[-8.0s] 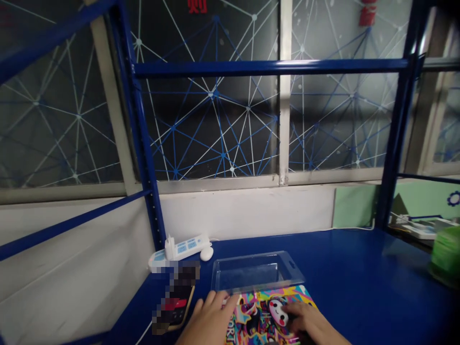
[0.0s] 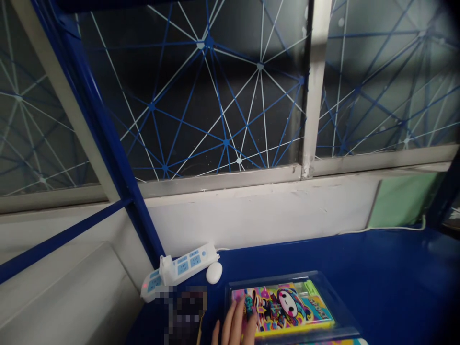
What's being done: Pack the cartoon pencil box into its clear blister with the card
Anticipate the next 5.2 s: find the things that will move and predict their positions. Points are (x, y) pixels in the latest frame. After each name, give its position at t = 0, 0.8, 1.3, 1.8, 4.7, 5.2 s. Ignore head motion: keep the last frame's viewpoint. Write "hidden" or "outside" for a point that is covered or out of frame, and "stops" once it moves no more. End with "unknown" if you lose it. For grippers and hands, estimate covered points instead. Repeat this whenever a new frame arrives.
cartoon pencil box: hidden (276, 308) (277, 318) (277, 315) hidden (290, 330)
clear plastic blister: (287, 308) (280, 301) (277, 313) (277, 316) hidden (290, 327)
colorful printed backing card: (334, 342) (365, 331) (389, 323) (391, 316) hidden (297, 341)

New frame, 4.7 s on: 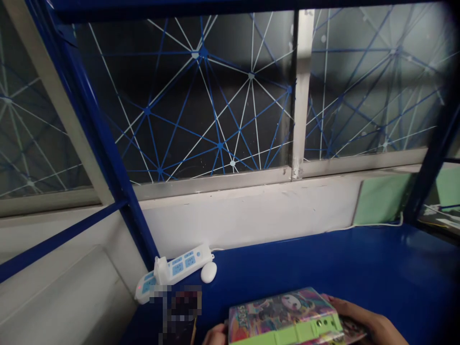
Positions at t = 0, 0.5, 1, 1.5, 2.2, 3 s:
cartoon pencil box: hidden (281, 323) (286, 323) (295, 325) (297, 330) hidden
clear plastic blister: hidden (284, 322) (288, 323) (298, 325) (301, 331) hidden
colorful printed backing card: hidden (287, 333) (292, 338) (300, 341) outside outside

